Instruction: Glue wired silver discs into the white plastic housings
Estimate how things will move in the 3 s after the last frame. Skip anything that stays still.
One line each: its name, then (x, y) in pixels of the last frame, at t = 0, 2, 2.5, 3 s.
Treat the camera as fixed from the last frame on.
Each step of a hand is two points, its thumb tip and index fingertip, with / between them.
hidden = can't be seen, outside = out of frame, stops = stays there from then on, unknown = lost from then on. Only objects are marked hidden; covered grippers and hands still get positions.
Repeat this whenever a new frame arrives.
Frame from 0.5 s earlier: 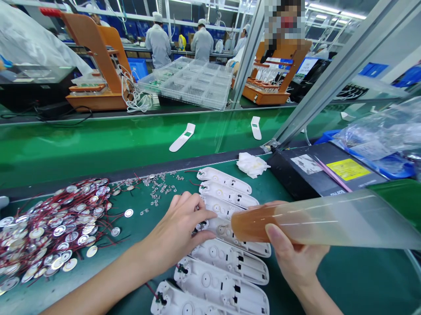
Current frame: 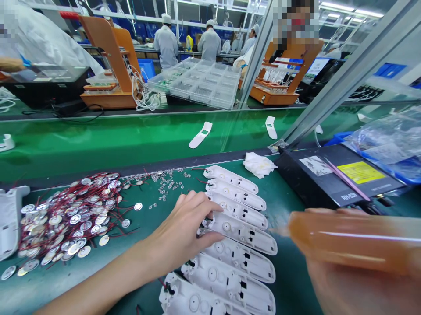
large translucent tube of amber glue: (368, 242) (335, 274) (339, 274) (342, 274)
left hand: (218, 234)/(223, 214) (207, 251)/(217, 233) stops
right hand: (415, 244)/(349, 215) (280, 261)/(281, 233) stops

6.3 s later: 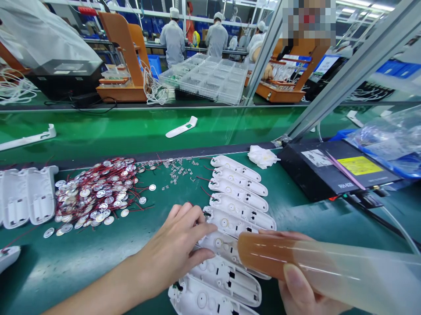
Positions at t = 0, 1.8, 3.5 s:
large translucent tube of amber glue: (335, 271) (305, 294) (305, 289)
left hand: (209, 249)/(219, 230) (188, 267)/(201, 248) (188, 266)/(202, 247)
right hand: (287, 259)/(284, 234) (269, 294)/(263, 255) (272, 284)/(270, 250)

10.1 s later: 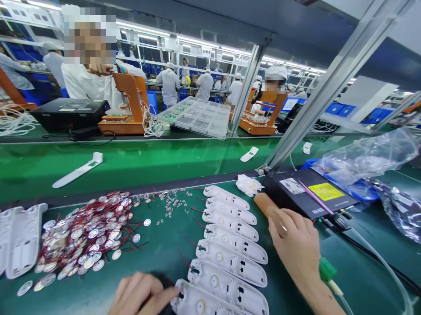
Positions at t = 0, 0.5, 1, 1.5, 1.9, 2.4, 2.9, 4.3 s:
silver disc with red and black wires: (136, 238) (141, 247) (143, 248) (149, 263) (158, 283) (194, 244) hidden hidden
silver disc with red and black wires: hidden hidden hidden hidden (94, 280) (106, 277) (115, 275) (106, 277)
right hand: (271, 217)/(272, 211) (279, 218)/(280, 209) unknown

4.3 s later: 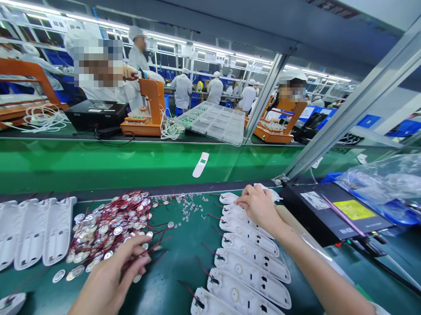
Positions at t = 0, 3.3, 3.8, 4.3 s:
right hand: (241, 198)/(235, 203) (249, 213)/(241, 218) (188, 304)/(183, 281) (230, 271)/(226, 278)

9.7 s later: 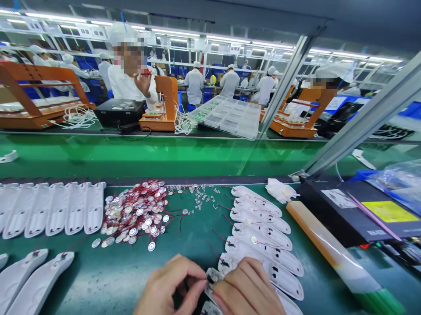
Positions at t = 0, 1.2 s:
right hand: (220, 279)/(214, 288) (263, 254)/(258, 260)

